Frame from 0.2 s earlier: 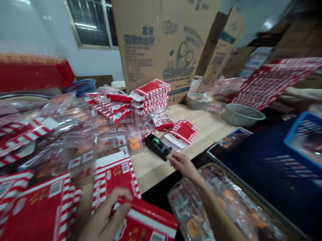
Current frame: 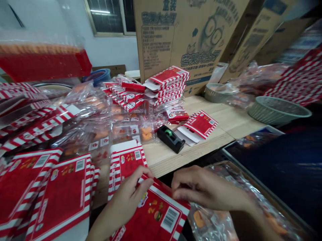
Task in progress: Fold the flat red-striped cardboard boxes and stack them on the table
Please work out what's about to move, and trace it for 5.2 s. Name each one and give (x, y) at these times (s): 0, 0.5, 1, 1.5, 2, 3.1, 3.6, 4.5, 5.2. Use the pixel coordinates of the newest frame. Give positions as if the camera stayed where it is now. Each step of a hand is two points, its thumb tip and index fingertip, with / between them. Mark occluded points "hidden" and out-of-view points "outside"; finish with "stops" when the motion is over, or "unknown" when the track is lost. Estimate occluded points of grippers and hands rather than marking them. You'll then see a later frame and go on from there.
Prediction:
red-striped cardboard box: (152, 216) (154, 226) (149, 227) (72, 184) (54, 192) stops
red-striped cardboard box: (128, 164) (128, 164) (128, 164) (128, 164) (137, 181) (134, 209) (144, 211) (145, 222) (147, 220)
left hand: (151, 176)/(153, 181) (155, 191)/(157, 193) (139, 184)/(142, 187) (68, 187)/(64, 167) (104, 177)/(100, 165) (139, 173)/(138, 164) (128, 189)/(123, 168) (132, 192)/(132, 181) (133, 193)/(130, 186)
right hand: (172, 192)/(175, 199) (169, 210)/(177, 206) (154, 189)/(159, 200) (86, 184)/(86, 171) (147, 167)/(149, 163) (142, 202)/(138, 196) (165, 175)/(163, 161) (146, 179)/(151, 177) (143, 180)/(141, 181)

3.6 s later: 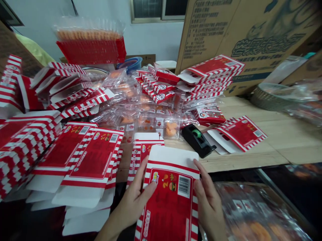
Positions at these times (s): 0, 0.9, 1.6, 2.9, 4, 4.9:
red-striped cardboard box: (169, 204) (173, 217) (173, 214) (176, 215) (169, 207) (170, 223)
left hand: (152, 178)/(148, 156) (156, 182)/(156, 171) (157, 183)/(154, 175) (154, 184)/(160, 180) (154, 168)/(158, 170) (175, 179)/(179, 185)
right hand: (194, 178)/(191, 161) (175, 175)/(179, 174) (170, 175)/(167, 174) (182, 181)/(180, 184) (216, 148)/(215, 154) (185, 202)/(194, 193)

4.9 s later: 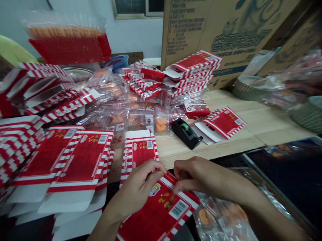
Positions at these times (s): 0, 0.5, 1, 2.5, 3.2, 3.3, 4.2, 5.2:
red-striped cardboard box: (155, 211) (77, 170) (48, 158) stops
red-striped cardboard box: (141, 153) (144, 165) (157, 165) (157, 192) (156, 203) (156, 205) (159, 209) (145, 198)
left hand: (162, 171)/(166, 176) (45, 114)/(53, 114) (75, 154)/(73, 143) (143, 176)/(136, 154) (140, 169)/(143, 171) (143, 172)/(147, 173) (146, 187)/(153, 180) (105, 164)/(109, 161)
right hand: (173, 191)/(181, 182) (152, 154)/(153, 155) (168, 152)/(169, 152) (176, 173)/(184, 155) (172, 175)/(169, 177) (168, 173)/(176, 176) (172, 182)/(163, 180) (199, 134)/(199, 136)

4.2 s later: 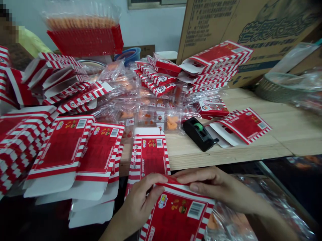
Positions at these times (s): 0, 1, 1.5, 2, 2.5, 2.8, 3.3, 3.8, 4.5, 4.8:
red-striped cardboard box: (174, 214) (159, 200) (165, 201) (173, 209) (176, 218) (179, 212) (102, 136) (52, 144) stops
red-striped cardboard box: (149, 155) (149, 155) (149, 155) (149, 155) (149, 155) (149, 155) (149, 155) (151, 163) (156, 193) (156, 196)
left hand: (157, 187)/(165, 181) (117, 160)/(120, 157) (150, 161)/(157, 162) (171, 168)/(179, 170) (171, 177)/(178, 181) (154, 162)/(161, 163) (94, 160)/(89, 139) (80, 146)/(60, 137) (163, 153)/(153, 163) (165, 167)/(158, 180)
right hand: (188, 187)/(178, 183) (216, 136)/(214, 138) (215, 143)/(216, 148) (211, 206)/(214, 212) (191, 204)/(193, 184) (184, 168)/(185, 186) (120, 133)/(128, 116) (158, 152)/(161, 144) (167, 197)/(166, 167) (162, 193)/(154, 171)

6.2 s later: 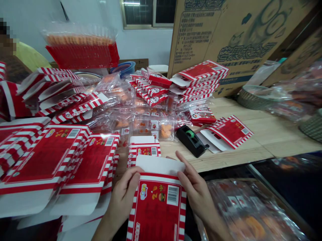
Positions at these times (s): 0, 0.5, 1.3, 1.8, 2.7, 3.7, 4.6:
red-striped cardboard box: (158, 208) (162, 212) (165, 216) (163, 216) (156, 203) (175, 217) (20, 155)
left hand: (137, 172)/(142, 174) (144, 176)/(151, 176) (149, 183)/(145, 164) (138, 181)/(146, 176) (134, 167)/(131, 164) (176, 187)/(178, 186) (64, 173)/(60, 158)
right hand: (179, 171)/(175, 154) (170, 173)/(157, 159) (166, 178)/(158, 179) (179, 179)/(175, 177) (209, 146)/(205, 151) (194, 210)/(197, 193) (69, 162)/(79, 139)

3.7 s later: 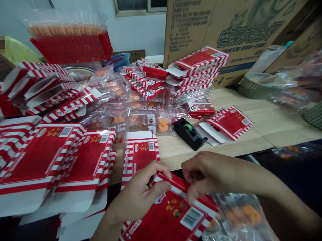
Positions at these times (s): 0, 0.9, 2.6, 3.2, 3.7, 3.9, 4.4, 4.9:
red-striped cardboard box: (166, 216) (6, 157) (15, 158) stops
red-striped cardboard box: (141, 153) (141, 153) (133, 205) (134, 204) (157, 189) (157, 186) (147, 204) (150, 212)
left hand: (170, 183)/(172, 182) (54, 173)/(49, 158) (158, 179)/(140, 196) (153, 193)/(137, 206) (143, 173)/(123, 146) (146, 178)/(129, 154) (135, 177)/(134, 157) (136, 178)/(142, 174)
right hand: (187, 207)/(192, 188) (56, 162)/(68, 137) unknown

